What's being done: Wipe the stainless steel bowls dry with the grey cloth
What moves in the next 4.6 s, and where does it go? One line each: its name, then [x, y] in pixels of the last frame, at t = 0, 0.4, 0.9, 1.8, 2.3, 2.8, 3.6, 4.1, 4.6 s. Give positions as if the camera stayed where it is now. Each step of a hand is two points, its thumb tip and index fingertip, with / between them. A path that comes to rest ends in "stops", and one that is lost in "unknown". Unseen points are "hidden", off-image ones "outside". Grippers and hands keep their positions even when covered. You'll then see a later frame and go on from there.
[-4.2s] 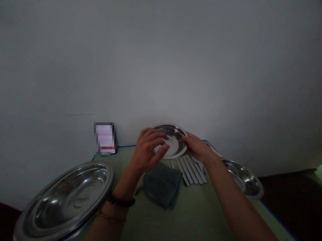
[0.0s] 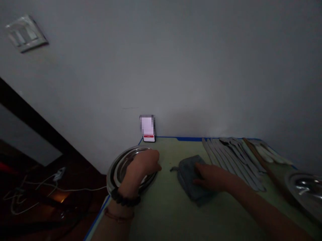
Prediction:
stainless steel bowl: [132, 169] [145, 145] [187, 141] [189, 150] [201, 166] [203, 173] [210, 181] [212, 185] [211, 189]
grey cloth: [195, 178] [195, 178] [195, 178] [217, 176] [241, 116] [202, 161] [209, 151] [208, 164] [206, 163]
left hand: [159, 168]/[156, 166] [154, 151]/[149, 152] [176, 151]/[182, 153] [181, 159]/[169, 149] [185, 158]/[183, 154] [187, 159]/[185, 154] [191, 163]/[191, 158] stops
right hand: [195, 182]/[195, 174] [196, 182]/[197, 176] [206, 163]/[205, 160] [215, 162]/[210, 161] [248, 117]/[248, 109] [203, 160]/[198, 145] [210, 140]/[209, 138] [206, 161]/[198, 153] [203, 164]/[201, 156]

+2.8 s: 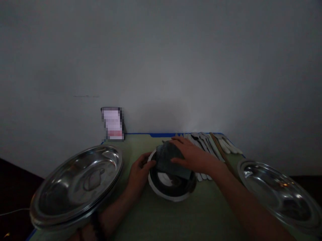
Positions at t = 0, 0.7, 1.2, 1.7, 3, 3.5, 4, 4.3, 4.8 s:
stainless steel bowl: [172, 175] [177, 184] [179, 189] [178, 192] [177, 130] [174, 136] [177, 133] [180, 129] [170, 132]
grey cloth: [172, 161] [179, 150] [178, 163] [176, 162] [193, 122] [190, 124] [192, 120] [192, 114] [182, 116]
left hand: [156, 160]/[155, 154] [160, 165]/[161, 158] [162, 166]/[163, 160] [161, 167]/[161, 160] [139, 117]/[131, 116] [135, 121]/[132, 118] unknown
right hand: [173, 160]/[169, 144] [180, 138]/[180, 135] [176, 161]/[169, 152] [173, 163]/[172, 155] [190, 116]/[191, 116] [186, 118]/[186, 119] [188, 117]/[189, 117] [188, 112]/[191, 112] [181, 110]/[187, 101]

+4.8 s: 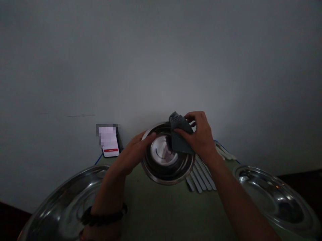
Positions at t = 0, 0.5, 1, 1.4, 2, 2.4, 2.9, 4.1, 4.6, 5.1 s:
stainless steel bowl: [168, 153] [162, 158] [164, 154] [164, 152] [169, 162] [178, 154] [172, 122] [171, 127] [172, 151] [169, 154]
grey cloth: [180, 133] [187, 124] [169, 137] [167, 131] [179, 142] [184, 130] [180, 131] [181, 131] [181, 132] [177, 134]
left hand: [158, 132]/[163, 133] [158, 136]/[163, 140] [153, 130]/[160, 131] [157, 129]/[164, 126] [166, 135]/[175, 132] [176, 132]/[181, 125] [166, 125]/[154, 104] [165, 124]/[156, 111] [168, 130]/[169, 121] [161, 128]/[165, 123]
right hand: [178, 128]/[183, 119] [192, 121]/[184, 110] [170, 135]/[167, 117] [170, 132]/[169, 116] [177, 145]/[171, 127] [183, 128]/[186, 126] [175, 128]/[176, 124] [178, 132]/[179, 126] [180, 131]/[187, 116] [181, 128]/[177, 118]

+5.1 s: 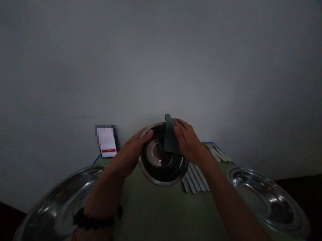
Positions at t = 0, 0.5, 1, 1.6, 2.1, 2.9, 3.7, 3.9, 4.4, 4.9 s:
stainless steel bowl: [163, 155] [156, 152] [154, 158] [152, 159] [150, 161] [154, 165] [157, 150] [167, 156] [169, 150] [164, 135]
grey cloth: [172, 135] [179, 141] [174, 150] [176, 144] [186, 141] [176, 158] [165, 140] [175, 140] [178, 135] [176, 137]
left hand: [155, 129]/[159, 125] [148, 129]/[153, 126] [149, 133]/[154, 129] [149, 134]/[154, 132] [148, 135]/[153, 135] [152, 138]/[158, 137] [152, 128]/[157, 123] [161, 131]/[166, 127] [166, 132]/[175, 121] [160, 131]/[155, 115]
right hand: [175, 130]/[172, 121] [178, 130]/[176, 129] [174, 138]/[175, 124] [183, 135]/[180, 133] [186, 124]/[190, 127] [174, 128]/[181, 129] [163, 143]/[170, 122] [169, 137]/[174, 130] [173, 129]/[180, 126] [172, 133]/[178, 130]

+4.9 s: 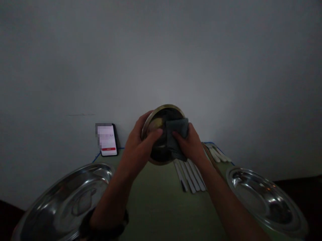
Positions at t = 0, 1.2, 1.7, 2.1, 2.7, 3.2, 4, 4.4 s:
stainless steel bowl: [165, 134] [164, 130] [163, 156] [160, 133] [159, 162] [161, 160] [161, 157] [161, 154]
grey cloth: [177, 137] [179, 137] [176, 132] [169, 140] [158, 148] [163, 145] [161, 147] [164, 146]
left hand: [161, 130]/[156, 114] [159, 129]/[153, 117] [170, 138]/[173, 126] [158, 129]/[152, 112] [151, 151]/[152, 152] [151, 149]/[157, 143] [151, 151]/[153, 144] [150, 152]/[154, 143]
right hand: [173, 132]/[179, 130] [174, 131]/[174, 128] [172, 132]/[177, 129] [168, 132]/[170, 130] [165, 144]/[160, 145] [169, 144]/[167, 144] [168, 146]/[162, 146] [171, 148]/[164, 142]

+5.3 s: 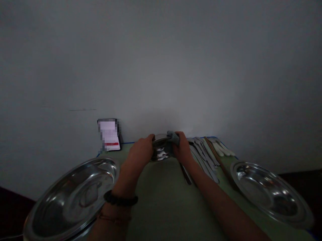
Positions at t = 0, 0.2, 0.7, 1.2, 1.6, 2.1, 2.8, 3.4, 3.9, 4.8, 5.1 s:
grey cloth: [173, 139] [172, 139] [167, 137] [173, 138] [163, 140] [170, 142] [168, 136] [163, 138] [169, 137] [171, 138] [174, 137]
left hand: [149, 144]/[154, 138] [149, 144]/[153, 139] [154, 142]/[158, 134] [151, 141]/[156, 133] [155, 143]/[158, 141] [149, 140]/[155, 133] [155, 143]/[160, 139] [153, 143]/[155, 143] [151, 141]/[156, 132] [156, 145]/[160, 141] [151, 146]/[158, 139]
right hand: [174, 142]/[172, 135] [174, 141]/[172, 135] [175, 141]/[169, 135] [175, 140]/[174, 138] [170, 140]/[164, 139] [171, 143]/[171, 142] [172, 137]/[170, 129] [167, 139]/[161, 135] [171, 140]/[168, 133] [175, 142]/[169, 136] [173, 140]/[171, 135]

